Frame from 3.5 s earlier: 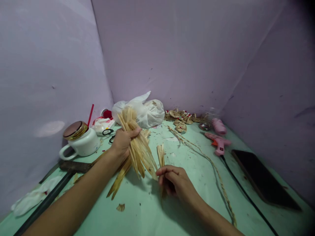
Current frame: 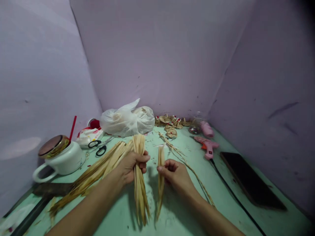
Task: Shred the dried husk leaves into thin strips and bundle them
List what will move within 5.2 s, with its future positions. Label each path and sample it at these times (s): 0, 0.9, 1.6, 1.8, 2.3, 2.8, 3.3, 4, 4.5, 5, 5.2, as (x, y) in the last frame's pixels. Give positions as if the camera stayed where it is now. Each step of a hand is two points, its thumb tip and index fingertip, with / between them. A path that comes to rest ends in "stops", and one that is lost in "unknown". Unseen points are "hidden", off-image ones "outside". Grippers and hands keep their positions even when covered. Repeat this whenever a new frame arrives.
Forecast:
large bundle of dried husk leaves: (140, 176) (137, 171) (105, 135) (104, 121) (131, 151) (145, 177) (148, 180) (152, 184) (145, 179) (147, 181) (148, 182)
small bunch of thin husk strips: (161, 180) (156, 181) (122, 150) (120, 143) (150, 160) (166, 183) (179, 182) (177, 184) (178, 184) (177, 185) (176, 188)
left hand: (150, 158)/(148, 154) (154, 157)/(144, 157) (124, 127)/(114, 126) (128, 118)/(115, 117) (149, 139)/(141, 138) (162, 165)/(157, 164) (164, 170)/(164, 166) (173, 168)/(165, 168) (157, 163)/(156, 163) (160, 165)/(159, 165) (161, 165)/(158, 166)
right hand: (156, 167)/(163, 170) (159, 165)/(157, 171) outside unknown

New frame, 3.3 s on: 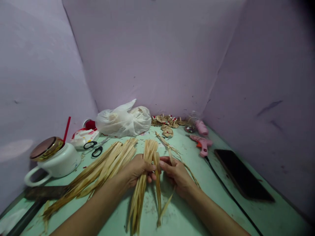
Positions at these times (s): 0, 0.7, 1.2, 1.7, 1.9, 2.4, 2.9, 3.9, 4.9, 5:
large bundle of dried husk leaves: (144, 178) (147, 183) (141, 178) (143, 180) (144, 181) (143, 182) (146, 186) (137, 174) (145, 181) (144, 181)
small bunch of thin husk strips: (174, 180) (172, 182) (173, 181) (173, 182) (171, 186) (172, 187) (171, 192) (188, 175) (175, 188) (175, 188)
left hand: (159, 169)/(160, 165) (168, 166)/(160, 166) (152, 162)/(151, 162) (156, 164)/(155, 164) (156, 164)/(154, 165) (159, 169)/(156, 168) (157, 173)/(155, 173) (153, 161)/(148, 161) (162, 169)/(159, 169) (161, 169)/(158, 171)
right hand: (159, 161)/(161, 161) (157, 165)/(162, 167) (161, 160)/(166, 165) (159, 161)/(160, 166) (158, 168)/(164, 170) (157, 169)/(162, 173) (158, 174)/(159, 176) (182, 154)/(182, 157) (157, 171)/(158, 171) (157, 172)/(157, 172)

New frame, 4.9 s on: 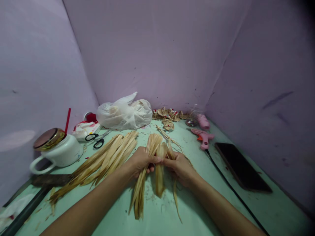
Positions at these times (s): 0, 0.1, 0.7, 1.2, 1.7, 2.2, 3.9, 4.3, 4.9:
large bundle of dried husk leaves: (145, 170) (145, 171) (146, 169) (135, 160) (143, 170) (148, 171) stops
small bunch of thin husk strips: (174, 177) (174, 177) (172, 174) (195, 165) (175, 173) (177, 175) (175, 174) (175, 175) (175, 171)
left hand: (162, 159)/(159, 159) (161, 159)/(158, 162) (161, 156)/(159, 157) (149, 147)/(145, 148) (163, 157)/(158, 157) (163, 161)/(161, 152) (162, 161)/(163, 155) (161, 162)/(162, 156) (160, 158)/(162, 156)
right hand: (157, 161)/(158, 162) (157, 162)/(157, 163) (165, 159)/(163, 160) (187, 149)/(189, 150) (162, 157)/(161, 157) (163, 151)/(167, 156) (162, 160)/(168, 162) (162, 162)/(167, 164) (169, 155)/(166, 155)

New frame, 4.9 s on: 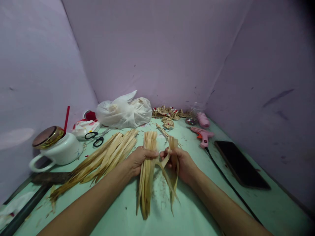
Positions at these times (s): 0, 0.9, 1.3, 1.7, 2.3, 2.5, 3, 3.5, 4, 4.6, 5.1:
large bundle of dried husk leaves: (147, 170) (142, 165) (146, 169) (147, 172) (144, 168) (148, 172) (147, 172) (149, 174) (145, 167) (150, 173) (149, 174)
small bunch of thin husk strips: (175, 169) (225, 160) (176, 177) (178, 172) (178, 164) (177, 171) (177, 171) (175, 175) (176, 164) (180, 173) (178, 179)
left hand: (160, 156)/(162, 154) (153, 152)/(151, 149) (159, 154)/(159, 153) (159, 164)/(162, 155) (156, 159)/(155, 153) (161, 164)/(163, 155) (162, 160)/(162, 154) (164, 161)/(163, 155) (158, 152)/(157, 148) (164, 162)/(163, 153) (166, 155)/(165, 155)
right hand: (169, 153)/(166, 153) (227, 141)/(227, 146) (155, 162)/(160, 160) (159, 163)/(165, 162) (176, 154)/(176, 151) (161, 158)/(163, 157) (160, 157)/(166, 160) (162, 160)/(167, 164) (172, 148)/(171, 149) (164, 154)/(167, 152) (158, 162)/(161, 161)

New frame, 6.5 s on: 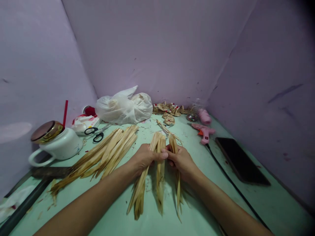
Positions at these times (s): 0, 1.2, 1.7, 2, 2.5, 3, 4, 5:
large bundle of dried husk leaves: (147, 169) (142, 170) (121, 158) (122, 158) (122, 158) (136, 163) hidden (122, 151)
small bunch of thin husk strips: (177, 170) (196, 151) (187, 157) (183, 161) (182, 161) (177, 171) (177, 174) (212, 159)
left hand: (170, 157)/(168, 152) (158, 160)/(160, 163) (142, 154)/(140, 150) (141, 154)/(132, 151) (138, 154)/(134, 153) (160, 152)/(159, 147) unknown
right hand: (160, 150)/(166, 152) (190, 130)/(197, 134) (175, 137)/(181, 141) (171, 140)/(177, 144) (170, 141)/(175, 145) (159, 150)/(165, 153) (159, 156)/(165, 160) (208, 133)/(207, 139)

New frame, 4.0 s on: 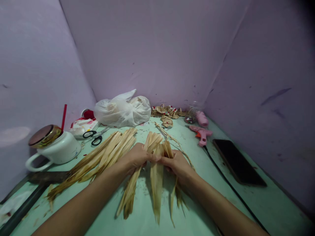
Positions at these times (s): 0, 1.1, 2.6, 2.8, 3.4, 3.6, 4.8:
large bundle of dried husk leaves: hidden (121, 154) (120, 130) (131, 148) (150, 160) (151, 163) (153, 170)
small bunch of thin husk strips: (175, 176) (208, 161) hidden (138, 212) (173, 162) (173, 164) (175, 170)
right hand: (157, 159)/(163, 162) (204, 135)/(203, 142) outside outside (159, 143)/(161, 151) (159, 148)/(164, 152) (161, 153)/(165, 153)

